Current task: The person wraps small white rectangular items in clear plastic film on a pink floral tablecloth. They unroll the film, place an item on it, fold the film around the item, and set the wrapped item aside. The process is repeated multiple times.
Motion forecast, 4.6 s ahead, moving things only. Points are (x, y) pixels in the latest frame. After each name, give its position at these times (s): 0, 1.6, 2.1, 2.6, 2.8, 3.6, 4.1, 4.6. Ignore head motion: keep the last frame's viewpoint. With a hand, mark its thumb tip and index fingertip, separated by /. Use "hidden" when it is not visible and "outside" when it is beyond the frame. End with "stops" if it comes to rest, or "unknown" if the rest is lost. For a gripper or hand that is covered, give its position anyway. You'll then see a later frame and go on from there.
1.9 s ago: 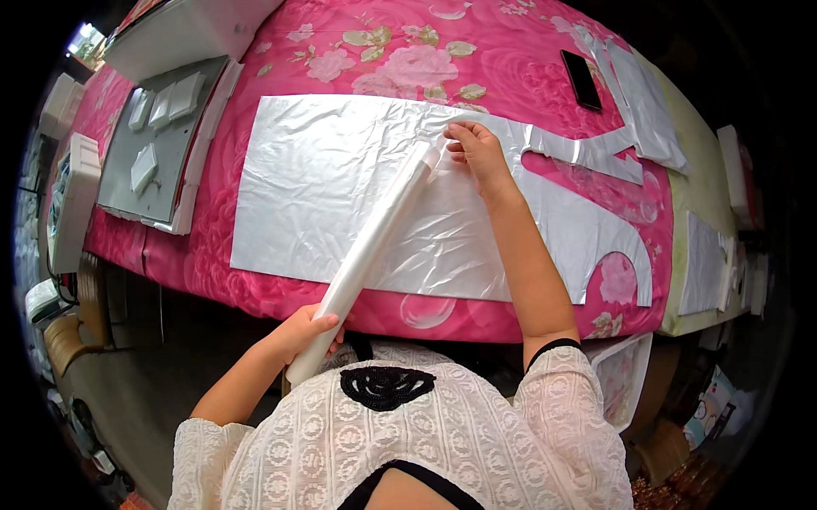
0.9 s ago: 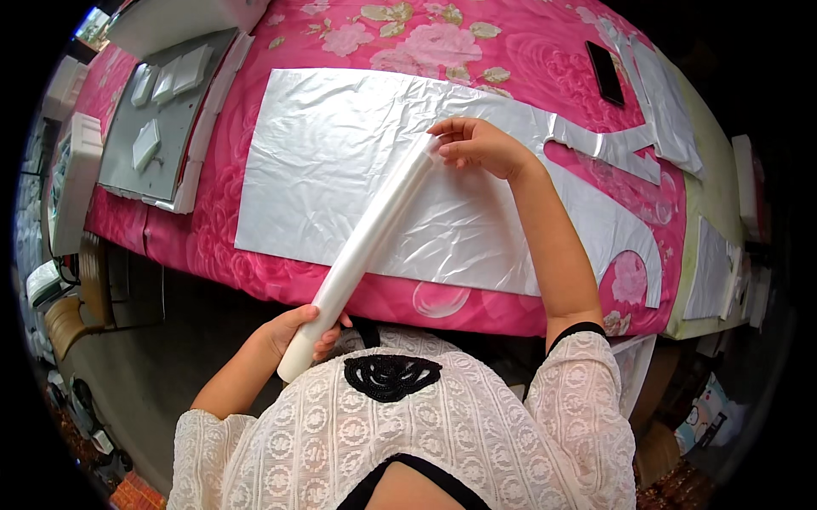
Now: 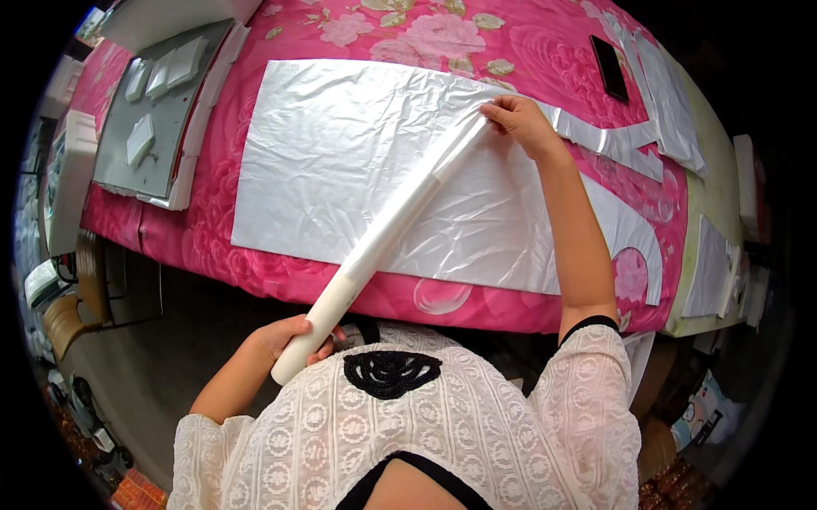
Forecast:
white plastic pipe: (363, 261) (437, 217) (437, 217) (437, 217) (437, 217) (455, 226) (451, 92) (447, 109)
clear plastic apron: (419, 191) (436, 180) (436, 180) (436, 180) (436, 180) (436, 180) (436, 180) (420, 206)
left hand: (303, 321)/(341, 338) (423, 315)/(436, 250) (422, 311)/(436, 250) (422, 310)/(439, 249) (421, 311)/(437, 249) (428, 321)/(439, 262) (428, 321)/(445, 271) (405, 292)/(407, 284)

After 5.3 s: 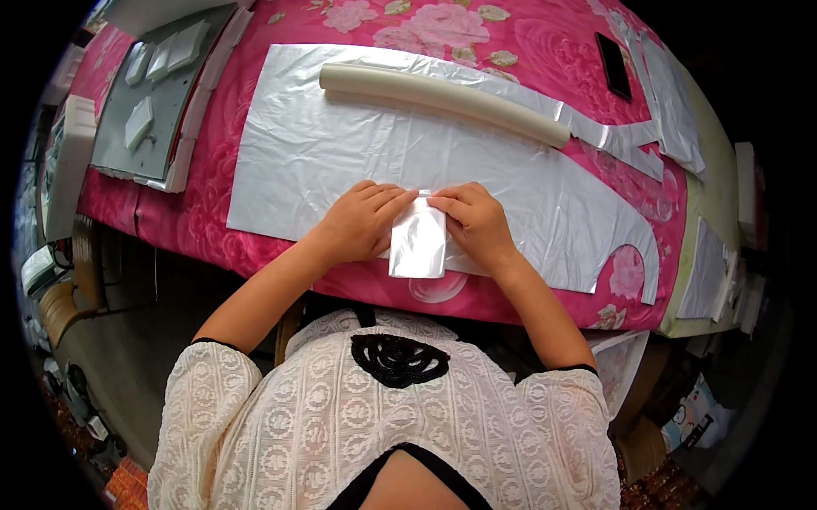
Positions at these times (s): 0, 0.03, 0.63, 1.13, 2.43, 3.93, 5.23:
white plastic pipe: (449, 97) (449, 97) (449, 97) (449, 97) (449, 97) (449, 97) (455, 142)
clear plastic apron: (417, 229) (420, 227) (430, 161) (431, 158) (418, 171) (138, 119) (138, 119)
left hand: (395, 225)/(413, 193) (396, 222)/(413, 189) (426, 239)/(421, 177) (410, 201)/(419, 180) (397, 176)/(381, 140) (317, 281)/(329, 283) (346, 180)/(349, 139)
right hand: (444, 211)/(432, 198) (447, 209)/(436, 197) (437, 181)/(448, 177) (445, 183)/(434, 153) (435, 176)/(443, 190) (292, 290)/(287, 236) (459, 173)/(491, 147)

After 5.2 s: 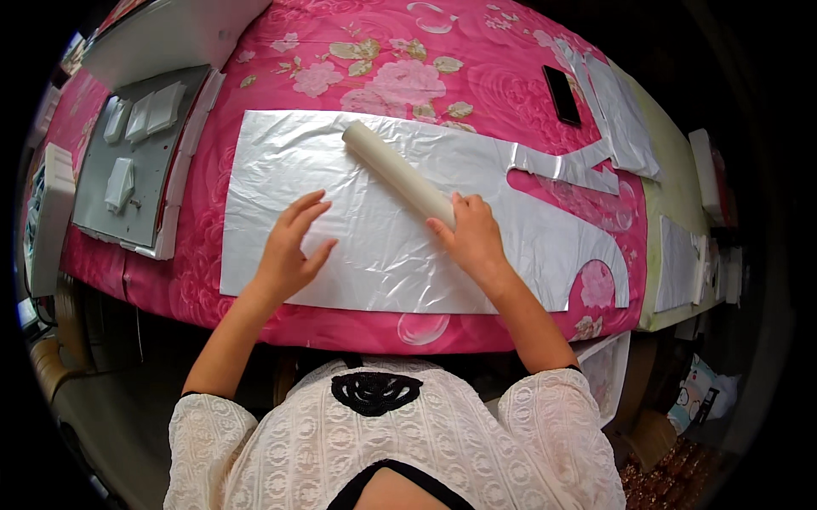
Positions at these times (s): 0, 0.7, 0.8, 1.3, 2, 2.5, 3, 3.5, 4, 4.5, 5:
white plastic pipe: (424, 195) (472, 259) (473, 257) (479, 256) (491, 260) (490, 259) (491, 255) (497, 252) (497, 252) (497, 252) (487, 258)
clear plastic apron: hidden (457, 241) (459, 239) (478, 244) (391, 221) (395, 215) (395, 215) (429, 213) (450, 213) (389, 206) (396, 220)
left hand: (329, 242)/(329, 205) (479, 267)/(490, 219) (482, 265)/(494, 217) (484, 274)/(484, 268) (304, 217)/(306, 211) (439, 247)/(462, 216) (461, 260)/(469, 221) (460, 263)/(463, 223) (462, 261)/(467, 220) (470, 264)/(474, 224) (464, 266)/(473, 203)
right hand: (430, 223)/(456, 195) (611, 263)/(616, 255) (611, 266)/(616, 260) (468, 306)/(474, 288) (473, 337)/(491, 338) (469, 338)/(489, 338) (487, 202)/(491, 225) (595, 161)/(586, 148) (621, 135)/(609, 110) (217, 260)/(230, 203) (497, 292)/(496, 250)

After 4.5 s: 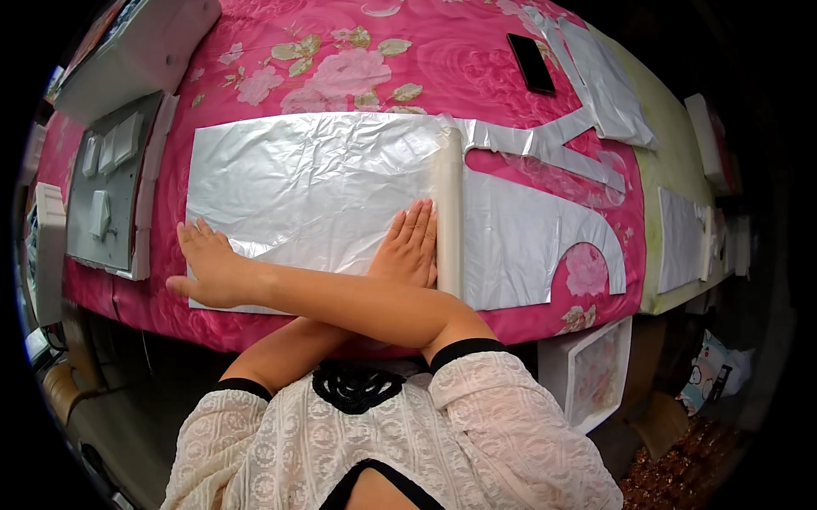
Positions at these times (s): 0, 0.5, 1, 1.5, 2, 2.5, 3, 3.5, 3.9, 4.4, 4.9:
white plastic pipe: (449, 240) (443, 249) (293, 263) (224, 251) (220, 258) (293, 233) (324, 225) (300, 292) (300, 297) (301, 327) (332, 284)
clear plastic apron: (345, 204) (336, 221) (287, 232) (236, 210) (220, 223) (301, 188) (333, 192) (317, 245) (315, 253) (380, 195) (357, 213)
left hand: (431, 257)/(431, 212) (417, 261)/(416, 192) (223, 321)/(209, 280) (243, 340)/(202, 311) (208, 358)/(248, 320) (265, 308)/(301, 299) (312, 307)/(302, 273) (275, 348)/(305, 354) (275, 358)/(303, 363) (264, 395)/(283, 393) (286, 311)/(285, 277)
right hand: (174, 282)/(183, 227) (460, 286)/(453, 240) (303, 357)/(268, 314) (204, 267)/(187, 243) (194, 192)/(207, 172) (266, 185)/(284, 154) (296, 184)/(320, 170) (368, 130)/(375, 123) (342, 170)/(351, 179) (425, 117)/(426, 123) (379, 122)/(379, 127)

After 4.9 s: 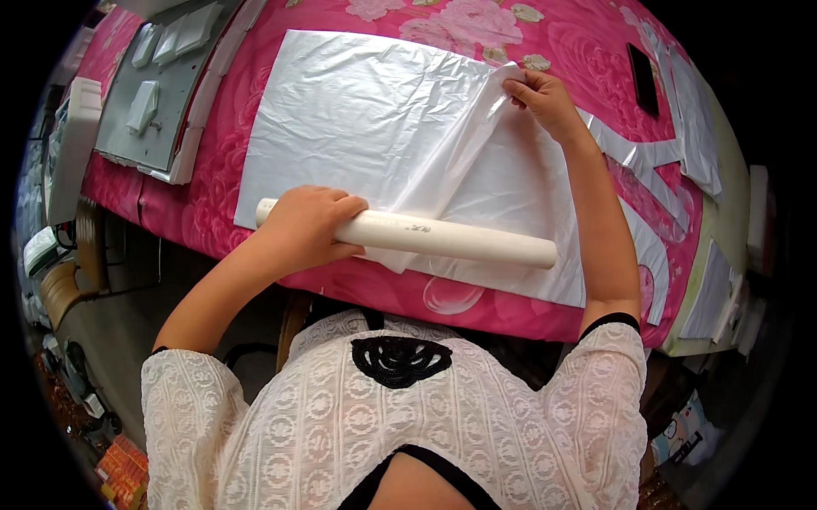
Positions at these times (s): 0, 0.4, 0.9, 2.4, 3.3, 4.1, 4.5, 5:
white plastic pipe: (408, 233) (433, 199) (465, 190) (455, 94) stops
clear plastic apron: (449, 166) (450, 156) (440, 143) (412, 244) (442, 161) (438, 176) (428, 223) (436, 178)
left hand: (352, 250)/(361, 213) (402, 304)/(425, 236) (417, 313)/(429, 249) (403, 299)/(413, 260) (421, 232)/(426, 179) (412, 225)/(414, 209) (401, 247)/(417, 221) (417, 187)/(394, 142)
right hand: (504, 82)/(501, 87) (493, 81)/(492, 81) (481, 213)/(477, 176) (437, 232)/(418, 211) (443, 178)/(451, 185) (459, 193)/(441, 173) (451, 230)/(437, 216) (451, 186)/(453, 204)

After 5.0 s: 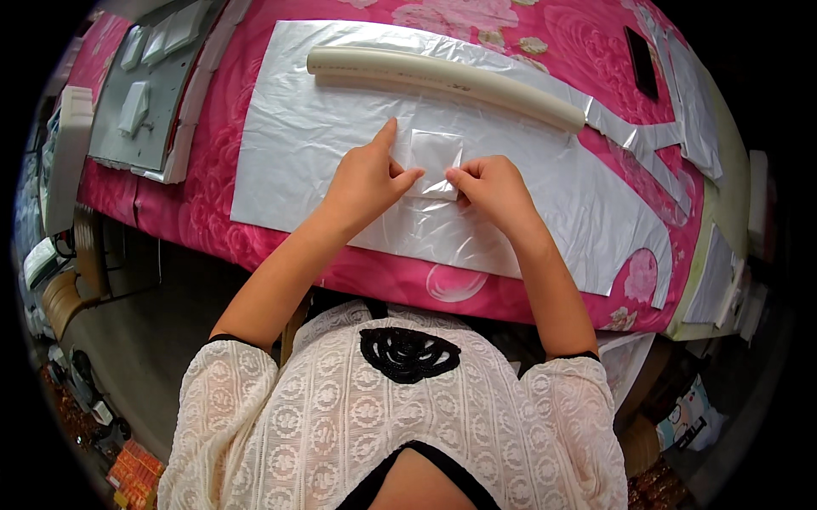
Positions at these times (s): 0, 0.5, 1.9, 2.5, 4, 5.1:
white plastic pipe: (451, 79) (451, 79) (451, 79) (463, 92) (525, 207) (531, 211)
clear plastic apron: (435, 163) (444, 164) (112, 128) (109, 115) hidden hidden
clear plastic apron: hidden hidden hidden (427, 158) (456, 185) (446, 165)
left hand: (415, 174)/(391, 129) (461, 221)/(440, 136) (128, 126)/(118, 117) (274, 155)/(265, 110) (399, 167)/(400, 170) (514, 209)/(528, 166)
right hand: (451, 172)/(453, 190) (448, 182)/(458, 192) (357, 248)/(362, 191) (500, 131)/(513, 95) (489, 300)/(518, 285) (521, 273)/(530, 279)

